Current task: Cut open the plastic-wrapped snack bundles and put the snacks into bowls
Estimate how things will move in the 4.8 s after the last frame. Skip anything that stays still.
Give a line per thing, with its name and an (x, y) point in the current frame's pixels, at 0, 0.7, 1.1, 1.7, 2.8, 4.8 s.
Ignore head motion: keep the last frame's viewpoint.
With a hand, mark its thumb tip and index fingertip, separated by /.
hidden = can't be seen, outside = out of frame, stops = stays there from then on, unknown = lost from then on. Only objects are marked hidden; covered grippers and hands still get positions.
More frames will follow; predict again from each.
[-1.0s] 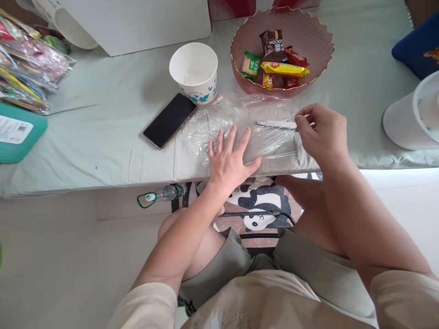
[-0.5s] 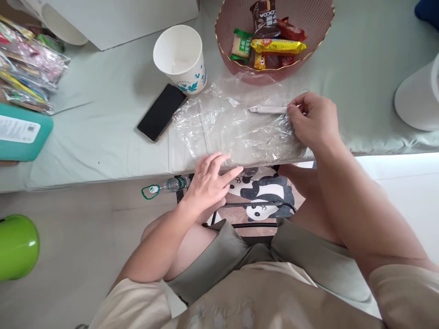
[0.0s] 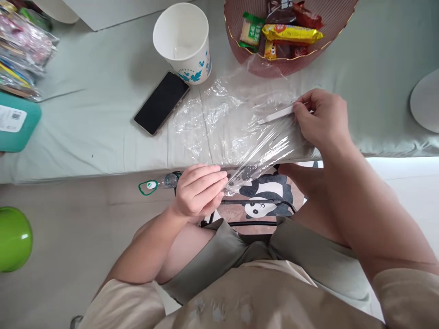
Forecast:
clear plastic wrap sheet: (237, 133) (245, 111) (254, 119) (256, 119) (249, 126) (296, 82)
left hand: (222, 196)/(231, 188) (249, 156)/(248, 130) (251, 144)/(243, 119) (231, 120)/(209, 89) (218, 105)/(211, 106) (202, 49)/outside
right hand: (295, 109)/(294, 111) (300, 109)/(308, 77) (290, 147)/(280, 109) (285, 107)/(286, 76) (301, 104)/(307, 87) (404, 100)/outside

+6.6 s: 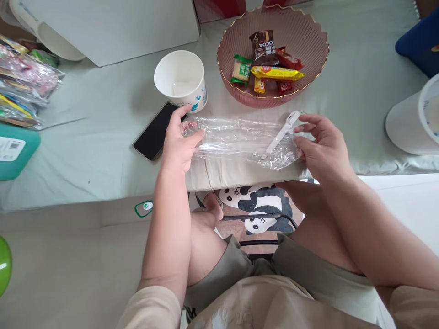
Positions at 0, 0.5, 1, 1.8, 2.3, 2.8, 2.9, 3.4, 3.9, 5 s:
clear plastic wrap sheet: (244, 142) (234, 142) (244, 149) (238, 165) (244, 150) (236, 160) (238, 169) (248, 161) (262, 155) (235, 154)
right hand: (295, 140)/(297, 121) (269, 136)/(270, 118) (283, 151)/(283, 143) (259, 167)/(256, 151) (272, 155)/(280, 138) (255, 160)/(254, 133) (257, 158)/(253, 140) (268, 175)/(273, 140) (326, 194)/(301, 114) (257, 148)/(258, 128)

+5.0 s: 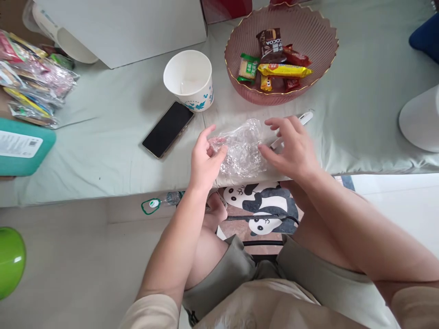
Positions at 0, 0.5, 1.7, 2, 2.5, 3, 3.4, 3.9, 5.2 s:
clear plastic wrap sheet: (241, 151) (251, 158) (263, 150) (255, 155) (246, 142) (256, 152) (257, 168) (268, 156) (210, 101)
left hand: (230, 145)/(216, 126) (236, 155)/(217, 127) (224, 135)/(219, 144) (246, 152)/(240, 151) (239, 145)/(231, 142) (224, 133)/(223, 148) (233, 163)/(247, 156) (261, 158)/(271, 146) unknown
right hand: (263, 145)/(265, 124) (263, 147)/(268, 122) (281, 128)/(288, 115) (273, 136)/(274, 119) (257, 150)/(259, 146) (280, 136)/(276, 146) (273, 155)/(265, 142) (262, 167)/(273, 172) (218, 103)/(225, 90)

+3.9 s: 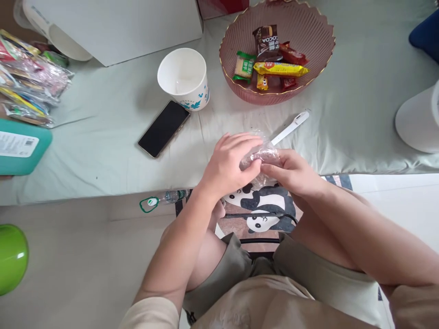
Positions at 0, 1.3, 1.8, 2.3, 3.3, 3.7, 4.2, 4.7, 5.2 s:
white utility knife: (288, 130) (288, 130) (288, 130) (288, 130) (288, 130) (288, 130) (288, 130) (290, 133) (285, 118)
clear plastic wrap sheet: (262, 157) (204, 102) hidden hidden hidden hidden hidden hidden hidden
blue and yellow snack packet: hidden hidden hidden hidden (7, 94) (107, 130) (58, 129) (246, 131) (249, 139)
clear plastic wrap sheet: hidden hidden hidden hidden (7, 94) (107, 130) (58, 129) (246, 131) (249, 141)
small whitish plastic-wrapped snack bundle: hidden hidden hidden hidden hidden (119, 105) (128, 104) stops
right hand: (256, 168)/(267, 173) (212, 104)/(218, 91) (175, 93)/(179, 91) (110, 89)/(131, 103) (32, 127)/outside unknown

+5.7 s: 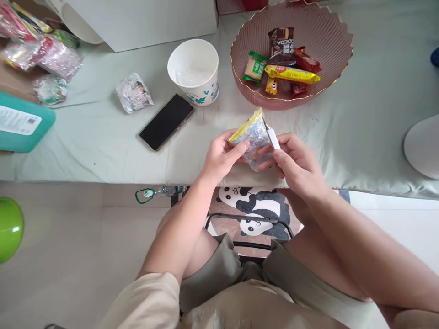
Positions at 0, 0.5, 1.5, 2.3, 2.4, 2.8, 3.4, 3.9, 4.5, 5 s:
white utility knife: (274, 140) (258, 151) (297, 145) stops
blue and yellow snack packet: (252, 140) (233, 126) (244, 152) (246, 153) (244, 150) (245, 142) (243, 146) (247, 161) stops
clear plastic wrap sheet: (252, 142) (232, 128) (244, 153) (251, 155) (256, 150) (253, 141) (261, 151) (260, 153) (245, 147) (237, 148)
left hand: (251, 139)/(248, 135) (217, 120)/(222, 123) (228, 130)/(234, 131) (235, 143)/(237, 131) (232, 143)/(236, 131) (257, 151)/(249, 138) (246, 154)/(245, 153) (221, 138)/(224, 145) (213, 136)/(204, 121) (209, 145)/(214, 135)
right hand: (271, 148)/(268, 150) (254, 155)/(257, 170) (259, 168)/(256, 170) (267, 163)/(274, 165) (283, 158)/(286, 152) (273, 150)/(288, 122) (280, 154)/(273, 131) (283, 152)/(276, 129) (291, 145)/(285, 123) (268, 169)/(266, 178)

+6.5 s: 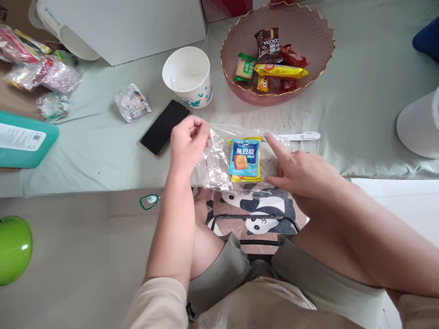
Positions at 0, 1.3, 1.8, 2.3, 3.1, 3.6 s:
blue and yellow snack packet: (245, 160) (245, 160) (243, 161) (244, 162) (331, 127) (265, 53)
clear plastic wrap sheet: (232, 160) (248, 169) (233, 163) (235, 163) (243, 155) (247, 153)
left hand: (206, 127)/(208, 131) (210, 219)/(211, 226) (190, 145)/(193, 129) (222, 160)/(231, 152) (225, 155)/(228, 140) (223, 154)/(226, 140)
right hand: (269, 175)/(267, 134) (265, 166)/(264, 134) (245, 177)/(248, 144) (246, 182)/(239, 146) (305, 141)/(271, 109) (267, 78)/(279, 28)

